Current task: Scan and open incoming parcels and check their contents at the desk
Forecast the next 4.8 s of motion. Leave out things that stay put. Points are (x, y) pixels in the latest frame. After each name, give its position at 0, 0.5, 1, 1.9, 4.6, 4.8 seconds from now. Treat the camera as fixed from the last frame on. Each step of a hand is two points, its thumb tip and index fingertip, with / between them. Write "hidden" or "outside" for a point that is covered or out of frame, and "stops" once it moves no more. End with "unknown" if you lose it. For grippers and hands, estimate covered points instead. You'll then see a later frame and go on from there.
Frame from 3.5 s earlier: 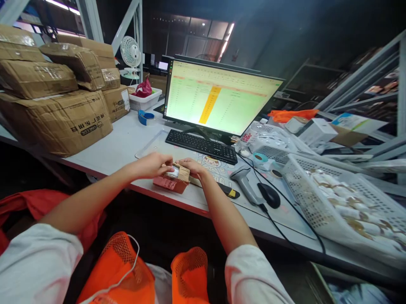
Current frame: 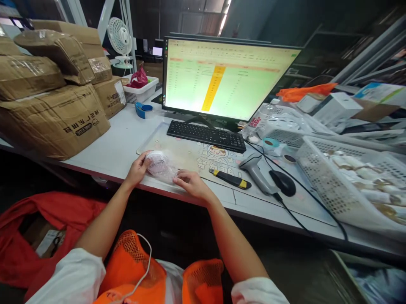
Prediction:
round white jar with blue label: (157, 163) (166, 165) (171, 163) (199, 164) outside hidden
gray barcode scanner: (256, 173) (256, 173) (256, 173) (252, 165) (251, 169) (251, 169)
left hand: (151, 158)/(152, 152) (156, 165)/(156, 154) (151, 160)/(151, 160) (200, 174)/(203, 164) unknown
right hand: (175, 174)/(178, 179) (175, 165)/(172, 161) (181, 165)/(180, 161) (249, 172)/(255, 168) outside unknown

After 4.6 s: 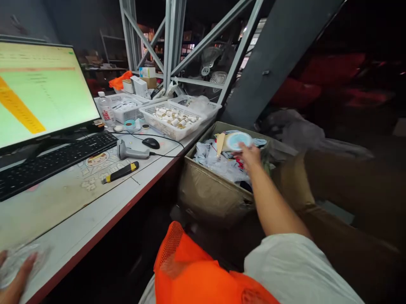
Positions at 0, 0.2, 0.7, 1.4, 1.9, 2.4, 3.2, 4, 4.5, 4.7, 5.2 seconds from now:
clear bubble wrap bag: hidden hidden hidden (93, 275) (97, 295) hidden hidden outside outside outside hidden
round white jar with blue label: (239, 141) (300, 159) (326, 193) (138, 258) (126, 281) (129, 281) (131, 282) (132, 267) (134, 260) (126, 271) (119, 280)
right hand: (225, 145)/(226, 145) (294, 162)/(306, 160) (318, 200)/(335, 194) (136, 247)/(125, 245) (129, 291)/(117, 262) (130, 276)/(124, 254) (148, 298)/(121, 286) (138, 275)/(129, 246) (140, 242)/(127, 240) (132, 268)/(126, 247) (129, 300)/(112, 257)

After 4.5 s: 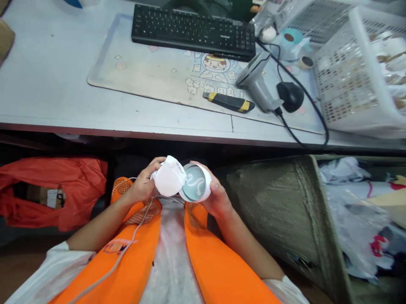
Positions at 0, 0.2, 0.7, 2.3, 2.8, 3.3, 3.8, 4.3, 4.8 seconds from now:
clear bubble wrap bag: (140, 174) (139, 173) hidden hidden hidden (49, 41) (95, 73) (98, 74) (101, 77)
round white jar with blue label: (188, 181) (177, 180) (169, 178) hidden hidden hidden hidden hidden hidden
black computer mouse: (291, 96) (291, 96) (291, 96) (291, 96) (291, 96) (293, 85) stops
left hand: (164, 176)/(165, 176) (171, 181)/(175, 180) (156, 161)/(172, 154) unknown
right hand: (211, 181)/(192, 163) (188, 187)/(184, 164) (169, 194)/(175, 161) unknown

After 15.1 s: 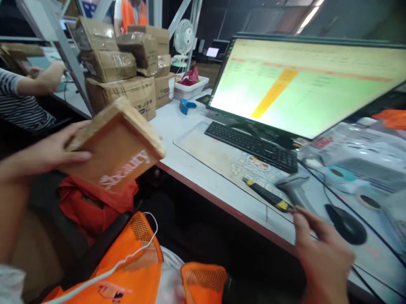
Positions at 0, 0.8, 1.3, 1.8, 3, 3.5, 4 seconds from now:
gray barcode scanner: (298, 191) (299, 179) (284, 106) (315, 168) (351, 159) stops
brown 'beauty' parcel with shipping label: (115, 147) (220, 165) (219, 167) (229, 148) (220, 142) (221, 143) (223, 146)
yellow and black utility knife: (268, 195) (268, 195) (268, 195) (268, 195) (268, 195) (254, 182) (270, 167)
left hand: (89, 157)/(87, 124) (194, 177)/(215, 175) (195, 178)/(211, 177) (201, 157)/(224, 135) (210, 144)/(222, 126) (210, 144)/(222, 127) (206, 146)/(223, 129)
right hand: (296, 214)/(295, 207) (289, 186)/(303, 193) (266, 156)/(284, 166) (294, 183)/(309, 193) (268, 156)/(267, 156) (256, 189)/(252, 183) (259, 146)/(253, 148)

